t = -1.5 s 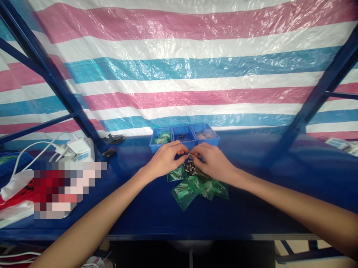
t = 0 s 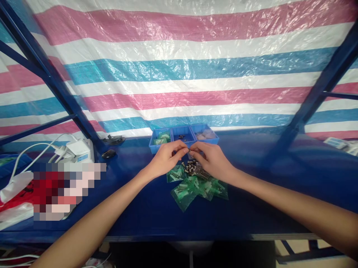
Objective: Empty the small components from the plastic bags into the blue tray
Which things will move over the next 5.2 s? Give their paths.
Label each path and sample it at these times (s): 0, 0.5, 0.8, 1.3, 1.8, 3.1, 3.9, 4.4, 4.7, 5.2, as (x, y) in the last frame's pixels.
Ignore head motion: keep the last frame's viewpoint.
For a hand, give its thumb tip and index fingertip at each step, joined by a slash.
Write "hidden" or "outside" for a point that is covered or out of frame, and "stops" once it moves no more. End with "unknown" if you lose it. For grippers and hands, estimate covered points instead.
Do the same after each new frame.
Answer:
green plastic bag of small parts: (176, 173) (176, 173) (176, 173) (176, 173) (176, 173) (176, 173) (176, 173) (176, 173) (175, 175) (171, 165)
small black metal component: (189, 150) (189, 151) (189, 151) (189, 150) (189, 150) (178, 141) hidden hidden hidden hidden
left hand: (188, 150)/(188, 153) (190, 154)/(188, 152) (190, 155)/(188, 155) (189, 152)/(188, 156) (187, 154)/(188, 149) (174, 144)/(177, 142) (176, 145)/(179, 140) (184, 163)/(177, 163) (181, 178)/(173, 167) (176, 166)/(175, 158)
right hand: (191, 151)/(191, 155) (189, 152)/(194, 157) (191, 150)/(192, 155) (193, 152)/(188, 152) (190, 151)/(190, 153) (202, 142)/(193, 141) (205, 142)/(194, 143) (198, 158)/(192, 160) (187, 167)/(183, 169) (186, 173)/(181, 172)

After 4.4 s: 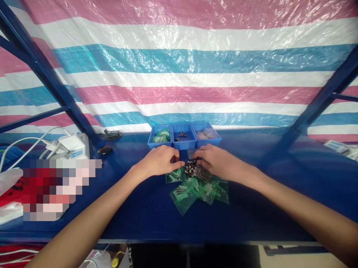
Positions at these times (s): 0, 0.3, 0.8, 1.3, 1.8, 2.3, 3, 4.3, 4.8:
green plastic bag of small parts: (174, 175) (174, 176) (171, 166) (175, 153) (188, 146) (192, 149) (186, 144) (189, 151) (165, 128)
left hand: (184, 163)/(177, 163) (180, 179)/(172, 167) (175, 166)/(175, 158) (181, 149)/(178, 141) (180, 136)/(182, 145) (185, 157)/(191, 141) (184, 150)/(186, 136) (189, 149)/(185, 138) (162, 134)/(161, 123)
right hand: (199, 159)/(192, 160) (188, 169)/(183, 171) (186, 175)/(181, 173) (190, 161)/(182, 153) (196, 149)/(197, 154) (193, 149)/(192, 153) (195, 148)/(191, 149) (193, 149)/(194, 142) (171, 122)/(169, 121)

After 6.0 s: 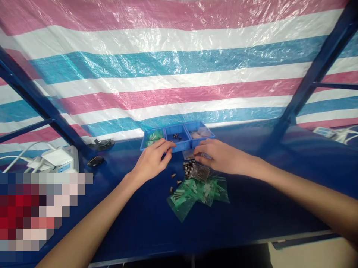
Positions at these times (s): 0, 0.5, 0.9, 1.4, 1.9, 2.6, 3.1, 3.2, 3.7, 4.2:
small black metal component: (173, 176) (174, 175) (175, 175) (174, 175) (178, 162) (185, 156) stops
left hand: (171, 150)/(176, 148) (182, 173)/(184, 172) (175, 177)/(177, 171) (175, 181)/(178, 177) (178, 166)/(180, 162) (186, 160)/(184, 159) (183, 160)/(184, 157) (183, 159)/(184, 158) stops
right hand: (198, 158)/(196, 160) (192, 181)/(194, 182) (186, 179)/(187, 183) (186, 176)/(186, 180) (187, 168)/(185, 171) (186, 159)/(185, 164) (188, 156)/(186, 160) (188, 157)/(186, 160) (187, 157)/(186, 161) (187, 153)/(188, 164)

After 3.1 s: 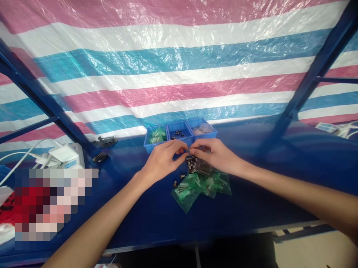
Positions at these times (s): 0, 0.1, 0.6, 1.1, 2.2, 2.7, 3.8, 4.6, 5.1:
left hand: (185, 154)/(187, 151) (186, 154)/(187, 152) (186, 154)/(187, 152) (186, 151)/(188, 151) (187, 151)/(187, 150) (186, 156)/(187, 153) (191, 153)/(191, 150) (186, 145)/(186, 150) (179, 153)/(179, 155)
right hand: (191, 151)/(189, 155) (190, 151)/(189, 155) (190, 151)/(189, 156) (190, 148)/(191, 158) (189, 152)/(191, 158) (191, 153)/(191, 157) (189, 150)/(195, 156) (191, 148)/(188, 148) (187, 142)/(185, 144)

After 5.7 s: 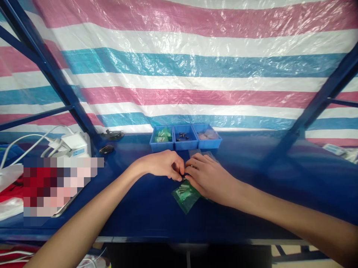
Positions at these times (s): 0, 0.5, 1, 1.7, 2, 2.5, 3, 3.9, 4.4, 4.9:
small black metal component: (183, 176) (175, 169) (176, 167) (189, 154) (190, 153) (191, 150) (191, 151) (190, 144) hidden hidden
left hand: (181, 183)/(181, 180) (171, 174)/(178, 170) (173, 170)/(180, 169) (188, 156)/(191, 148) (189, 152)/(192, 148) (192, 155)/(192, 146) (190, 151)/(194, 151) (189, 147)/(189, 149) (183, 152)/(187, 150) (187, 159)/(190, 153)
right hand: (186, 177)/(188, 177) (184, 178)/(183, 181) (184, 174)/(184, 176) (194, 155)/(190, 158) (192, 156)/(191, 159) (195, 151)/(194, 153) (192, 152)/(193, 156) (193, 144)/(192, 146) (200, 148)/(197, 151) unknown

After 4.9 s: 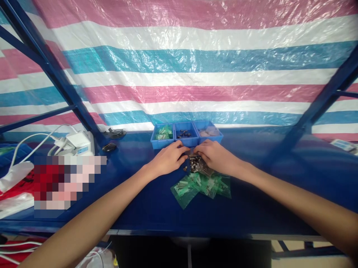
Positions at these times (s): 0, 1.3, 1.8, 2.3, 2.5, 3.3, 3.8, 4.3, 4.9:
small clear plastic bag: (192, 152) (189, 152) (190, 152) (190, 152) (189, 153) (195, 144) (195, 143) (195, 138) (191, 142)
left hand: (187, 156)/(191, 150) (183, 157)/(184, 155) (189, 160)/(189, 154) (183, 158)/(184, 158) (182, 155)/(182, 156) (188, 149)/(194, 139) (187, 146)/(191, 143) (189, 147)/(191, 139) (184, 146)/(191, 143)

